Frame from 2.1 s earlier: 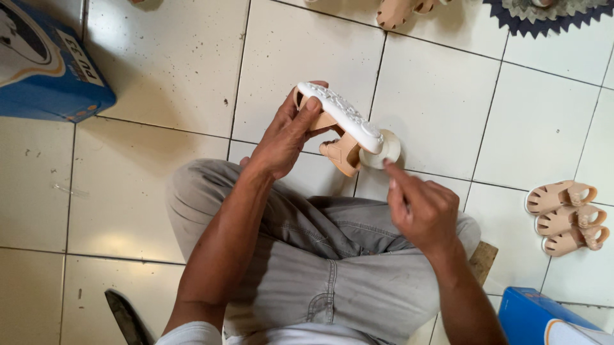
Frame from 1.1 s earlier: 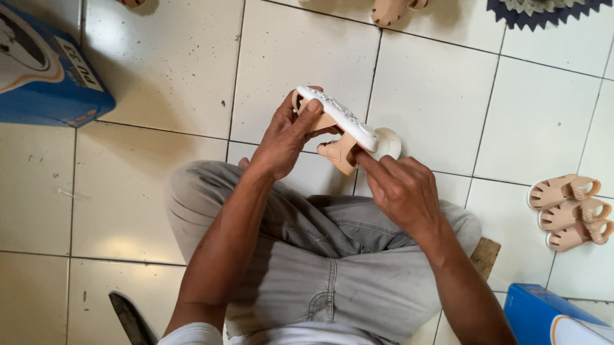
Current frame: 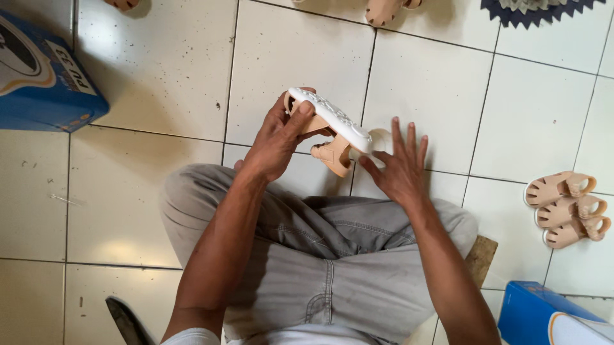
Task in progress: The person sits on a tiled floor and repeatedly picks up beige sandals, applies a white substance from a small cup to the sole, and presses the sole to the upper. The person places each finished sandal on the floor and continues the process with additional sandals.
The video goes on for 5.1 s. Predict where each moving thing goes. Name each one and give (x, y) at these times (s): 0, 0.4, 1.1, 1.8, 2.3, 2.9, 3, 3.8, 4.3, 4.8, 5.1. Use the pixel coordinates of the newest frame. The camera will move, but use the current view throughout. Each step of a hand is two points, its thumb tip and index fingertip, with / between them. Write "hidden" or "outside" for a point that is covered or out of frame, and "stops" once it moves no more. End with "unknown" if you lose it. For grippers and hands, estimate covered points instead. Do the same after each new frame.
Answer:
beige sandal with white sole: (328, 128) (330, 130) (332, 130) (404, 167) (474, 184) (544, 163) (529, 173) (549, 164) (588, 180) (581, 181) (581, 181)
blue and white Eha-Bond glue tin: (552, 318) (552, 318) (552, 318) (552, 318) (552, 318) (552, 318) outside outside (612, 320) stops
brown wooden block: (480, 258) (480, 258) (480, 258) (480, 258) (480, 258) (510, 263) (516, 265) (516, 265) (519, 264) (527, 258) (524, 266)
left hand: (307, 104)/(315, 95) (315, 109)/(320, 99) (313, 110)/(320, 95) (361, 156)/(376, 152) (477, 183)/(472, 174) (561, 171)/(534, 160) (539, 186)/(522, 160) (538, 188)/(561, 158) (580, 196)/(606, 171) (585, 167)/(606, 134) (492, 160)/(497, 124)
right hand: (358, 164)/(375, 154) (373, 178)/(362, 164) (382, 183)/(383, 168) (427, 214)/(484, 185) (562, 230)/(607, 227) (507, 244)/(562, 249) (538, 288)/(588, 299) outside (498, 263)/(540, 277) (504, 255)/(565, 275) (506, 260)/(564, 283)

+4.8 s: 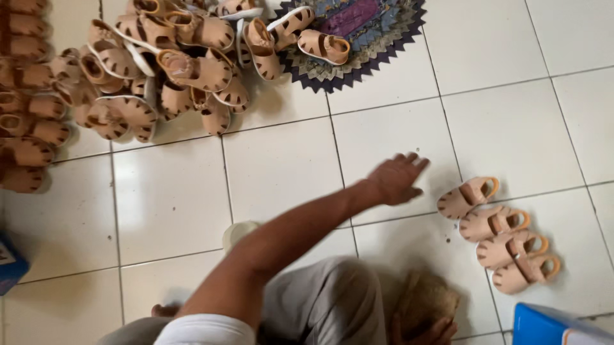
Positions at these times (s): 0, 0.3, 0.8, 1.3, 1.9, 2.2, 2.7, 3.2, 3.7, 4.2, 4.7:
beige sandal with white sole: (323, 46) (323, 46) (323, 46) (323, 46) (321, 47) (274, 102) (227, 236) (234, 235) (232, 224) (221, 228) (213, 223)
left hand: (421, 196)/(427, 159) (308, 224)/(307, 188) (159, 283)/(156, 255) (193, 227)/(183, 206) (200, 204)/(202, 197) (192, 198)/(208, 204) (147, 245)/(182, 220) (166, 259)/(183, 225) (186, 277)/(169, 244) (177, 256)/(173, 237) (170, 253)/(161, 233)
right hand: (395, 307)/(458, 317) (395, 313)/(454, 329) (395, 308)/(442, 307) (362, 230)/(401, 206) (300, 60)/(322, 7) (259, 100)/(261, 51) (200, 267)/(196, 230) (188, 258)/(207, 212) (191, 243)/(212, 202) (229, 226)/(237, 209) (225, 279)/(244, 267)

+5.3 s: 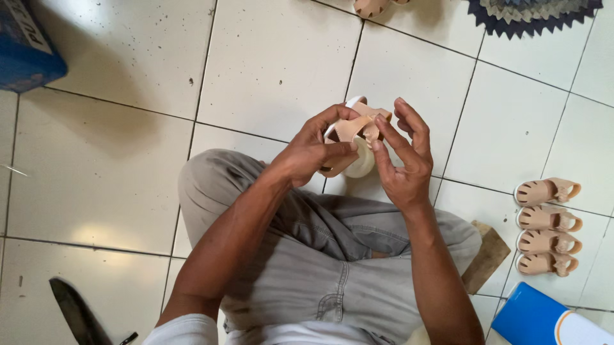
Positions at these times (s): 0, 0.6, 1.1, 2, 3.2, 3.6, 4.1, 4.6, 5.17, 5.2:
beige sandal with white sole: (351, 132) (343, 130) (338, 134) (338, 134) (358, 146) (357, 110) (335, 96) (338, 100) (342, 106) (342, 106)
left hand: (355, 150)/(358, 125) (354, 149)/(360, 122) (350, 149)/(358, 125) (348, 150)/(356, 125) (306, 91)/(344, 101) (344, 116)/(334, 80) (318, 84)/(319, 85) (329, 90)/(320, 93) (335, 98)/(323, 94) (336, 98)/(323, 94)
right hand: (374, 140)/(376, 119) (375, 139)/(371, 112) (369, 139)/(358, 118) (356, 149)/(364, 114) (388, 133)/(399, 102) (377, 149)/(388, 132) (348, 180)/(362, 178) (375, 180)/(367, 161) (366, 160)/(356, 135) (365, 160)/(356, 134)

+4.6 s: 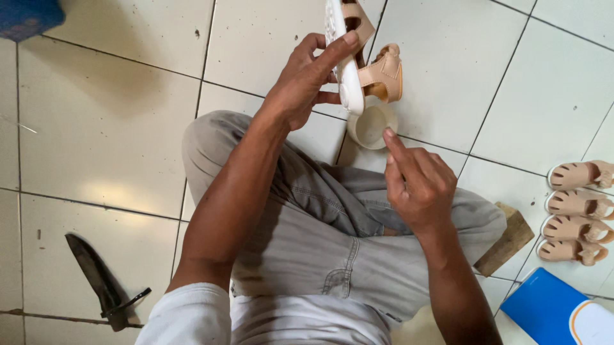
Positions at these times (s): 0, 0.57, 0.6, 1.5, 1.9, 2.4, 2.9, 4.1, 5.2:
beige sandal with white sole: (361, 56) (362, 65) (362, 65) (361, 63) (363, 58) (362, 58) (366, 60) (368, 70) (402, 141)
left hand: (350, 43)/(340, 49) (358, 53)/(343, 50) (358, 54)/(344, 50) (358, 51)/(345, 46) (348, 38)/(352, 46) (351, 38)/(353, 50) (353, 46)/(351, 50) (363, 59)/(351, 52) (383, 99)/(368, 77)
right hand: (396, 153)/(389, 130) (387, 130)/(378, 100) (386, 130)/(379, 100) (388, 140)/(380, 116) (354, 142)/(373, 120) (357, 145)/(374, 136) (383, 159)/(387, 139) (392, 137)/(389, 116) (445, 139)/(485, 91)

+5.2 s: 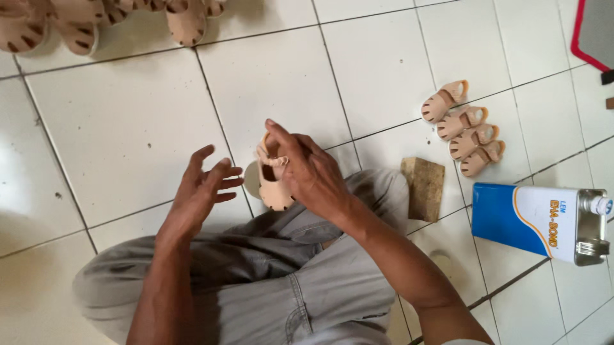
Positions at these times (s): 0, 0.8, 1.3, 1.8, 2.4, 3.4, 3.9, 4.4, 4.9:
beige sandal with white sole: (275, 174) (407, 94) (422, 85) stops
beige sandal with white sole: hidden outside outside outside outside (212, 118) (207, 131) (228, 137) (245, 150)
small white cup: (257, 179) (257, 179) (257, 179) (257, 179) (257, 179) (231, 170) (249, 164) (236, 169) (236, 169)
left hand: (224, 162)/(212, 147) (196, 135)/(178, 127) (192, 137)/(173, 131) (197, 139)/(188, 130) (184, 130)/(191, 127) (212, 151)/(179, 132) (194, 164)/(176, 139) (211, 174)/(202, 138) (220, 189)/(220, 149)
right hand: (291, 161)/(275, 121) (395, 116)/(427, 84) (410, 97)/(446, 60) (383, 88)/(408, 52) outside (208, 174)/(243, 130) (253, 182)/(263, 136) (251, 175)/(264, 163) (243, 188)/(226, 148)

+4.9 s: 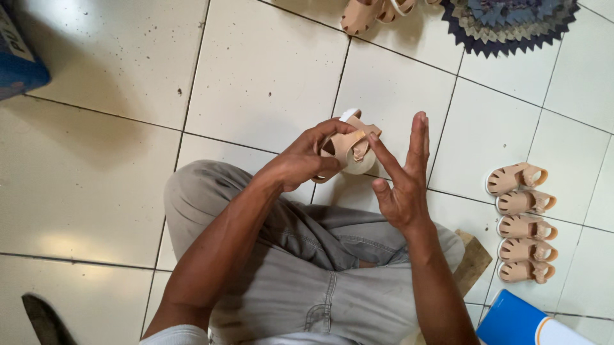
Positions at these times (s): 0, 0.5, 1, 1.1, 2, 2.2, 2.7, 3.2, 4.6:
beige sandal with white sole: (347, 144) (347, 147) (351, 150) (351, 149) (347, 141) (343, 133) (345, 137) (351, 142) (365, 141)
left hand: (337, 168)/(355, 135) (338, 171)/(358, 139) (339, 171)/(359, 140) (339, 170)/(358, 140) (338, 165)/(353, 132) (331, 158)/(345, 126) (333, 159)/(347, 126) (338, 163)/(354, 132) (342, 151)/(338, 94)
right hand: (375, 181)/(370, 139) (369, 175)/(370, 133) (360, 179)/(362, 139) (364, 183)/(365, 140) (385, 153)/(398, 131) (346, 178)/(355, 151) (377, 188)/(365, 172) (359, 174)/(360, 128) (397, 128)/(431, 88)

